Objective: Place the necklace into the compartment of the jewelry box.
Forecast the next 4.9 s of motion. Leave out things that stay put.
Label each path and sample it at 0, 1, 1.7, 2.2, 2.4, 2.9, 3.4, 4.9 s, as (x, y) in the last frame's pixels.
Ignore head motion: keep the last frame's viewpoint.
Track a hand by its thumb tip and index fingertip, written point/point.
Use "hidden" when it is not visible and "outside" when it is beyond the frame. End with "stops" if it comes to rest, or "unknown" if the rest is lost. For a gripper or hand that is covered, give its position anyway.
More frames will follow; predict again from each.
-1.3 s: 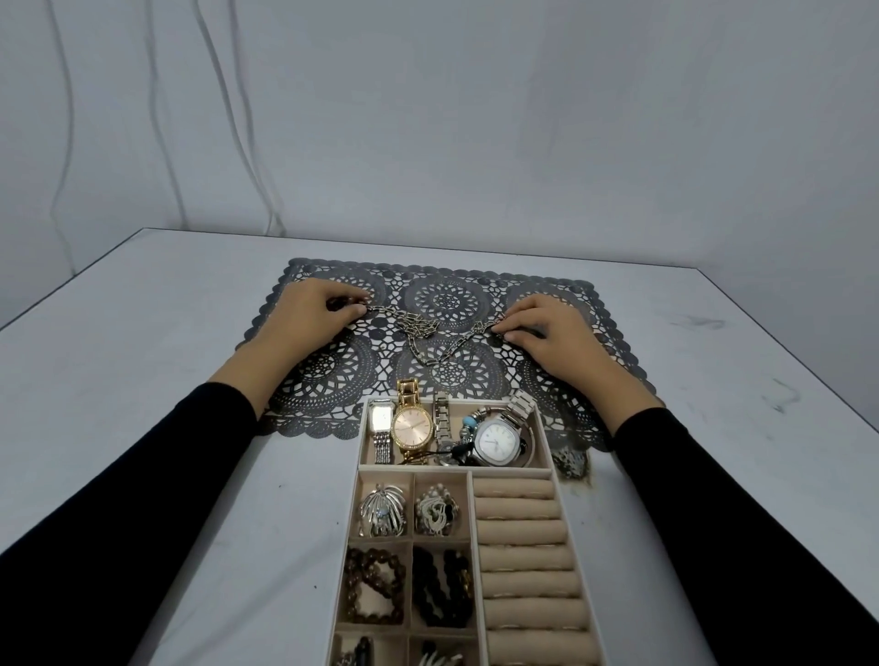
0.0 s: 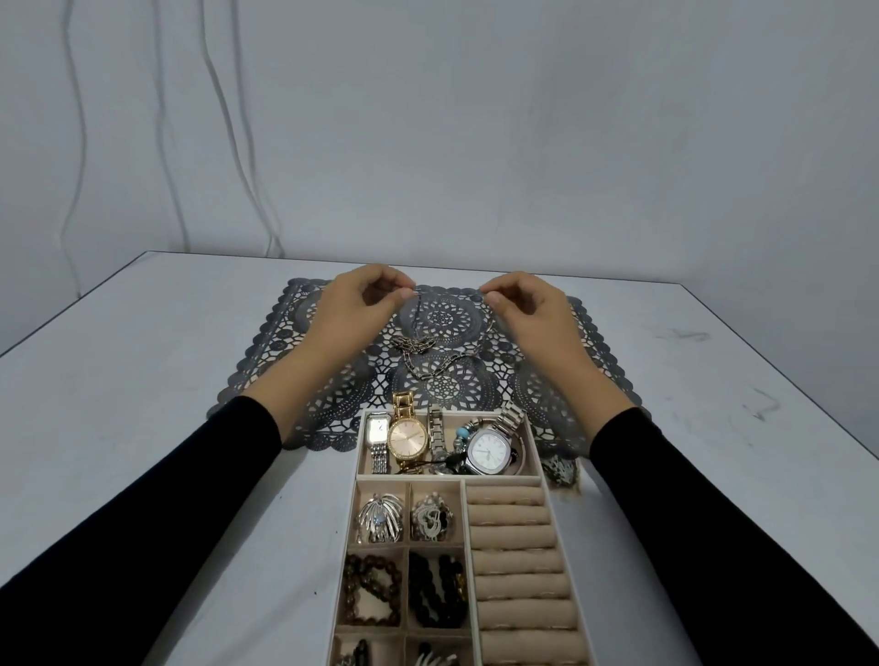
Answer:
silver chain necklace: (431, 357) (438, 357) (451, 348) (451, 346) (450, 344) (451, 344) (450, 339) (457, 469)
left hand: (408, 291)/(411, 289) (448, 310)/(441, 300) (381, 338)/(389, 324) (371, 335)/(373, 329) (364, 337)/(365, 332) (363, 329)/(362, 323) (350, 306)/(349, 300) (349, 394)/(350, 384)
right hand: (489, 297)/(482, 291) (463, 302)/(465, 298) (533, 324)/(524, 315) (539, 327)/(532, 320) (543, 324)/(537, 318) (542, 327)/(538, 318) (553, 317)/(551, 306) (581, 384)/(579, 371)

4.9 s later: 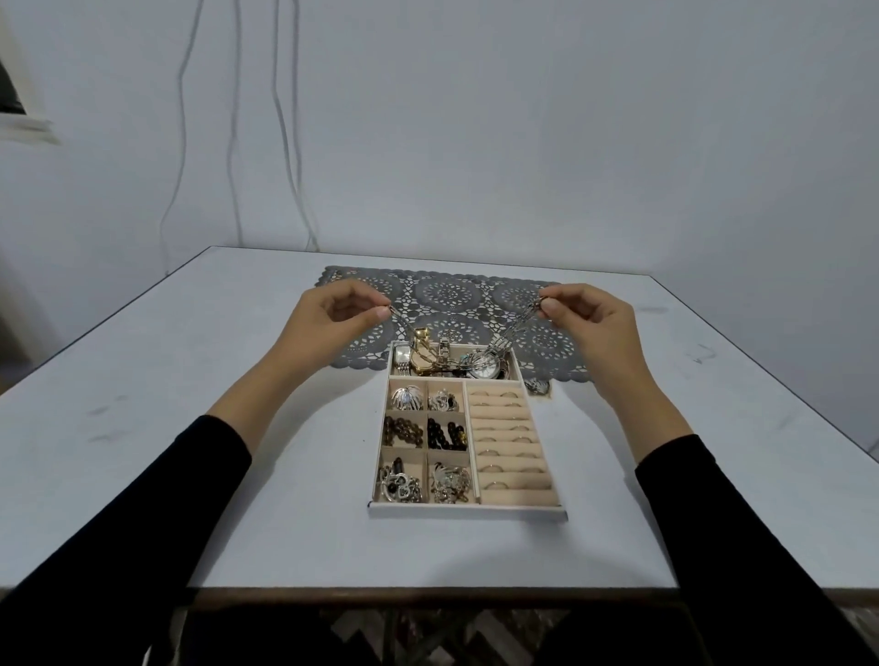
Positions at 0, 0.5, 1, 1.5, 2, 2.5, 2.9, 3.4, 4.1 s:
left hand: (386, 313)/(388, 305) (416, 333)/(417, 326) (408, 360)/(411, 354) (407, 361)/(410, 358) (405, 363)/(407, 357) (402, 360)/(405, 352) (398, 360)/(402, 339) (392, 376)/(392, 345) (394, 367)/(394, 339)
right hand: (545, 307)/(542, 295) (504, 327)/(500, 315) (512, 353)/(508, 342) (508, 363)/(502, 353) (513, 369)/(506, 357) (514, 367)/(507, 357) (518, 365)/(511, 346) (519, 379)/(517, 358) (519, 369)/(514, 346)

